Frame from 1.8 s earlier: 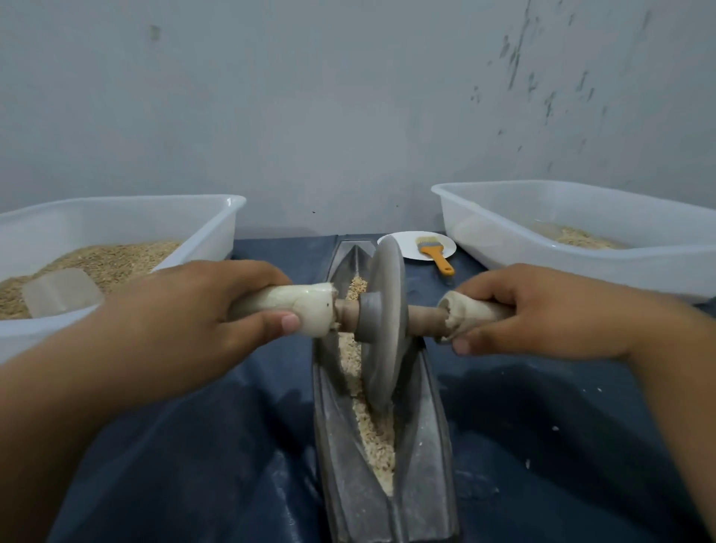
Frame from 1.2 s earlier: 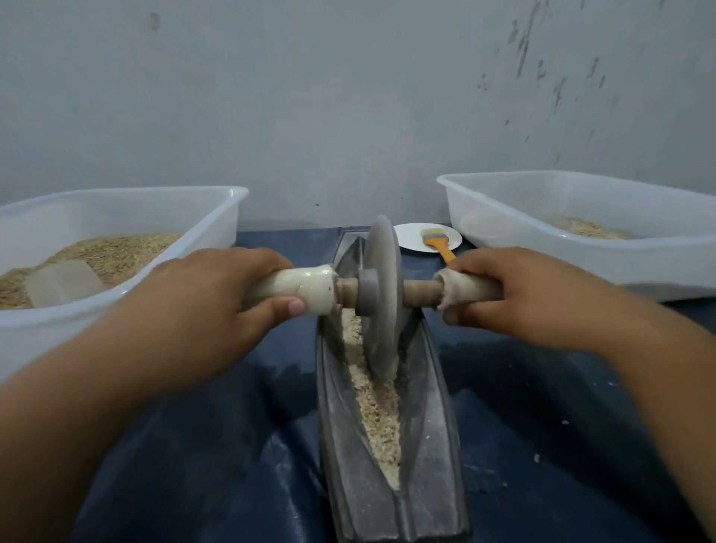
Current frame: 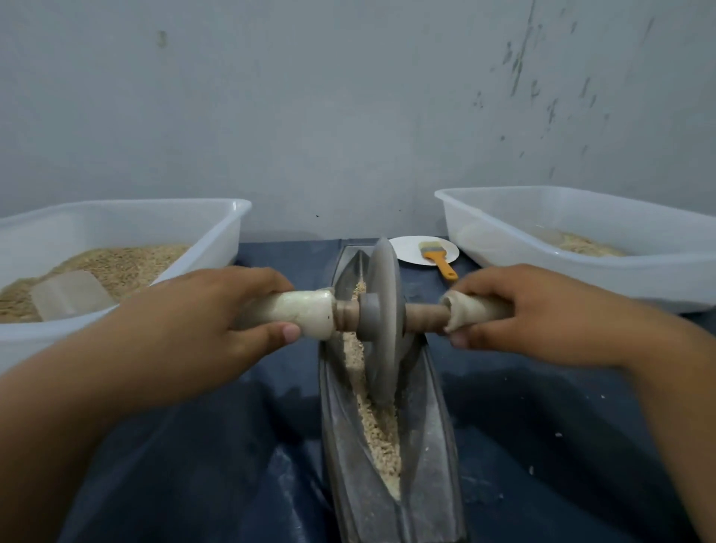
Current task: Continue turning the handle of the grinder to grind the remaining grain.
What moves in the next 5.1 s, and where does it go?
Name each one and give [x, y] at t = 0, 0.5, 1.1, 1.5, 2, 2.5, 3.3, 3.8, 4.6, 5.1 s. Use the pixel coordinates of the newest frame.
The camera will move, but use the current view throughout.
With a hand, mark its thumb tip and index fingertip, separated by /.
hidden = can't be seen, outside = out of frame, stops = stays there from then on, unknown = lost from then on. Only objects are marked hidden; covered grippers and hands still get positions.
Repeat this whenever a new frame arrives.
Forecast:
metal grinding wheel with white handles: [384, 318] [386, 318] [393, 333] [385, 319] [382, 314] [383, 314] [385, 317] [384, 312] [395, 337] [394, 333]
left hand: [304, 324]/[302, 299] [303, 311]/[302, 295] [293, 333]/[295, 304] [302, 319]/[299, 298] [302, 319]/[295, 302] [300, 321]/[297, 297] [304, 310]/[298, 296] [311, 308]/[300, 294] [288, 329]/[288, 304] [295, 334]/[293, 304]
right hand: [444, 339]/[442, 311] [446, 347]/[441, 321] [475, 370]/[451, 342] [449, 347]/[445, 322] [440, 334]/[440, 311] [440, 337]/[438, 311] [441, 341]/[440, 315] [437, 334]/[433, 308] [475, 370]/[447, 346] [467, 368]/[444, 338]

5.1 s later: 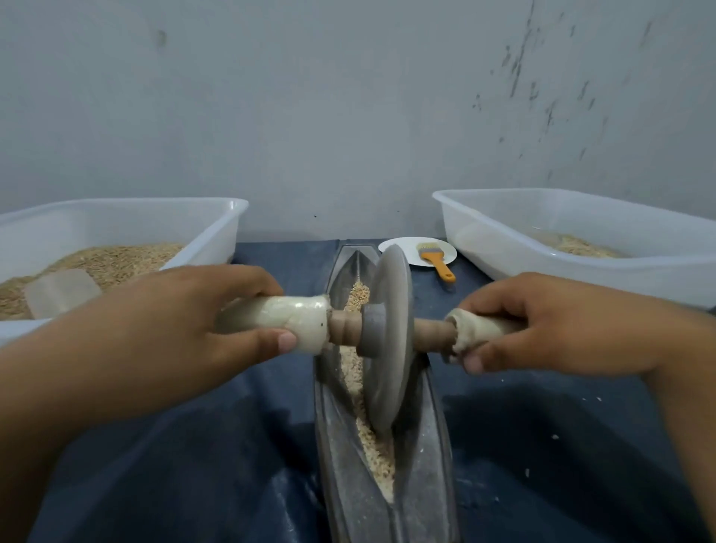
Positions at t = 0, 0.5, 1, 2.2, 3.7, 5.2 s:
left hand: [288, 334]/[287, 304] [302, 329]/[292, 308] [302, 332]/[291, 307] [301, 308]/[291, 297] [295, 334]/[291, 301] [298, 332]/[286, 311]
right hand: [463, 369]/[440, 339] [461, 371]/[440, 345] [462, 366]/[440, 339] [449, 343]/[440, 317] [466, 364]/[442, 342] [471, 362]/[440, 339]

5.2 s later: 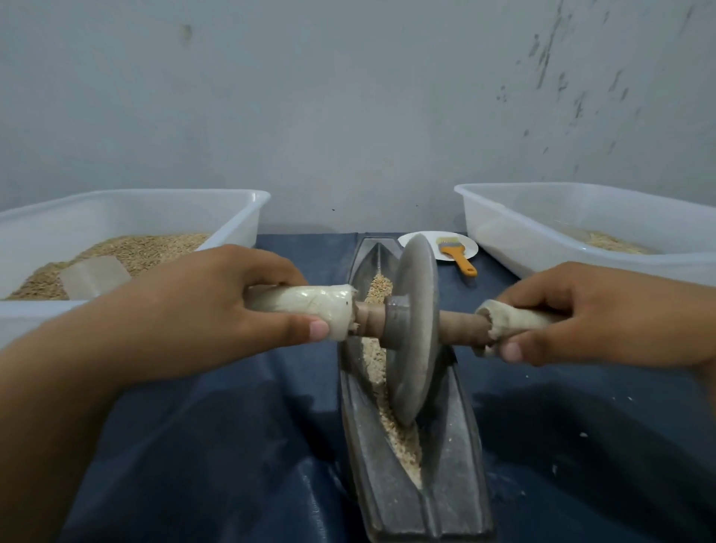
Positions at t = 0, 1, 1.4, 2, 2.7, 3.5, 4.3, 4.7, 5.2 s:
metal grinding wheel with white handles: [413, 325] [420, 330] [412, 320] [414, 327] [401, 300] [416, 328] [402, 302] [404, 301] [398, 298]
left hand: [328, 318]/[311, 299] [337, 302]/[330, 289] [331, 327]/[312, 300] [329, 326]/[317, 299] [333, 311]/[323, 282] [314, 318]/[314, 291] [327, 313]/[315, 286] [331, 301]/[314, 283] [330, 307]/[315, 289]
right hand: [501, 354]/[466, 332] [509, 372]/[468, 342] [483, 351]/[466, 322] [504, 361]/[468, 330] [456, 323]/[455, 299] [520, 372]/[477, 336] [470, 332]/[458, 305] [471, 327]/[461, 291] [467, 323]/[457, 286]

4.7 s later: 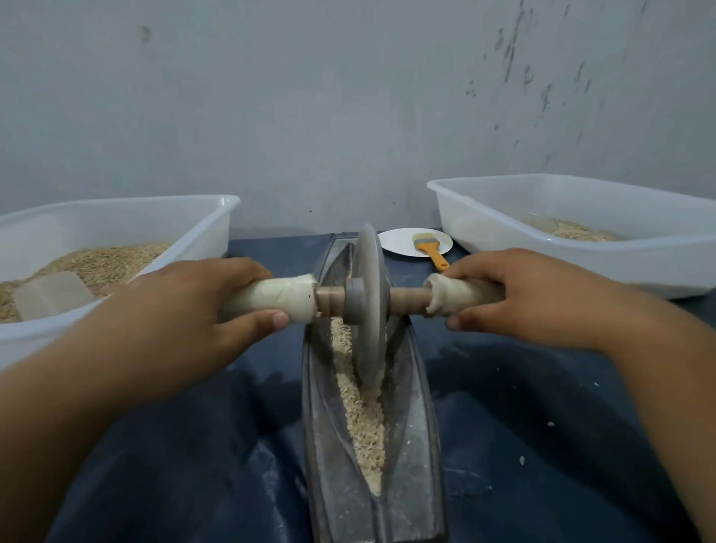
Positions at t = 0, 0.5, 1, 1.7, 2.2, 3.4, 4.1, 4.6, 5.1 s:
metal grinding wheel with white handles: [369, 302] [363, 299] [364, 300] [374, 329] [376, 329] [370, 311] stops
left hand: [289, 308]/[276, 289] [288, 313]/[279, 295] [289, 318]/[283, 298] [277, 331]/[273, 306] [278, 331]/[279, 303] [294, 317]/[289, 293] [290, 324]/[284, 296] [286, 317]/[280, 296] [286, 327]/[277, 297]
right hand: [438, 324]/[427, 289] [433, 320]/[423, 284] [431, 319]/[421, 283] [468, 356]/[435, 318] [472, 358]/[440, 325] [439, 332]/[429, 301] [446, 336]/[431, 305] stops

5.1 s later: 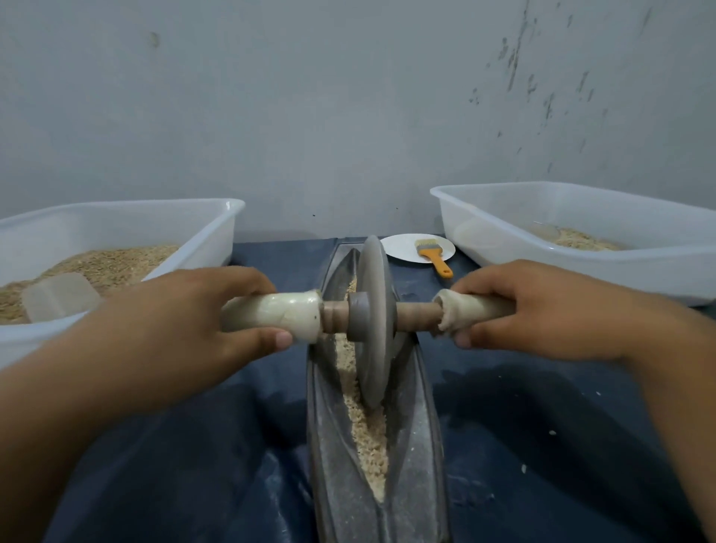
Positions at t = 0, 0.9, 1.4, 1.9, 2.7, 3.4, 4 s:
metal grinding wheel with white handles: [374, 318] [371, 307] [370, 310] [368, 307] [389, 343] [368, 317] [373, 275]
left hand: [293, 332]/[283, 302] [292, 323]/[290, 298] [293, 325]/[290, 302] [295, 324]/[292, 301] [293, 339]/[297, 305] [284, 369]/[281, 316] [298, 314]/[282, 294]
right hand: [448, 342]/[439, 315] [429, 329]/[424, 303] [429, 329]/[425, 303] [422, 322]/[417, 297] [464, 376]/[434, 340] [421, 326]/[398, 287] [645, 177]/[620, 177]

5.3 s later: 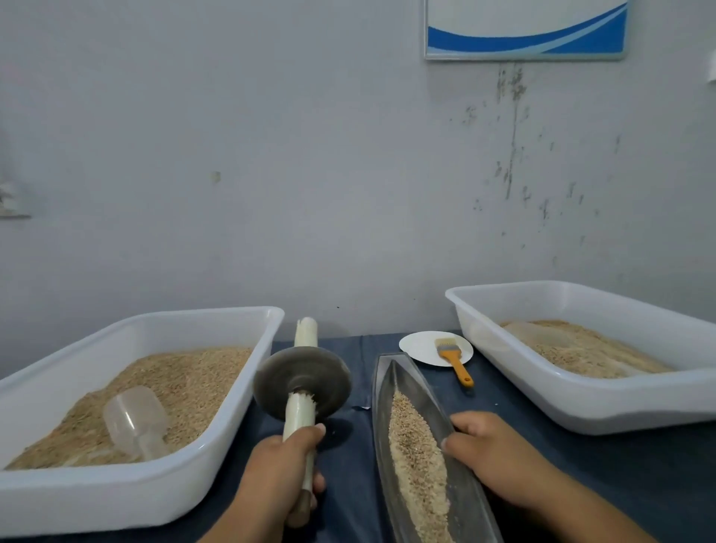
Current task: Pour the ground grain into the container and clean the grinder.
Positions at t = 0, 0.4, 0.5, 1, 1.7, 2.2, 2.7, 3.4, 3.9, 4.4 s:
metal grinding wheel with white handles: [302, 384] [308, 387] [310, 388] [289, 392] [289, 392] [289, 392] [289, 392] hidden hidden hidden
boat-shaped metal grinder trough: [423, 461] [420, 453] [422, 464] [422, 464] [473, 456] [506, 451] [602, 317] [600, 300] [596, 305] [597, 309]
left hand: [321, 428]/[316, 461] [338, 436]/[317, 453] [344, 438]/[320, 448] unknown
right hand: [445, 443]/[458, 463] [446, 400]/[464, 446] [476, 393]/[470, 432] unknown

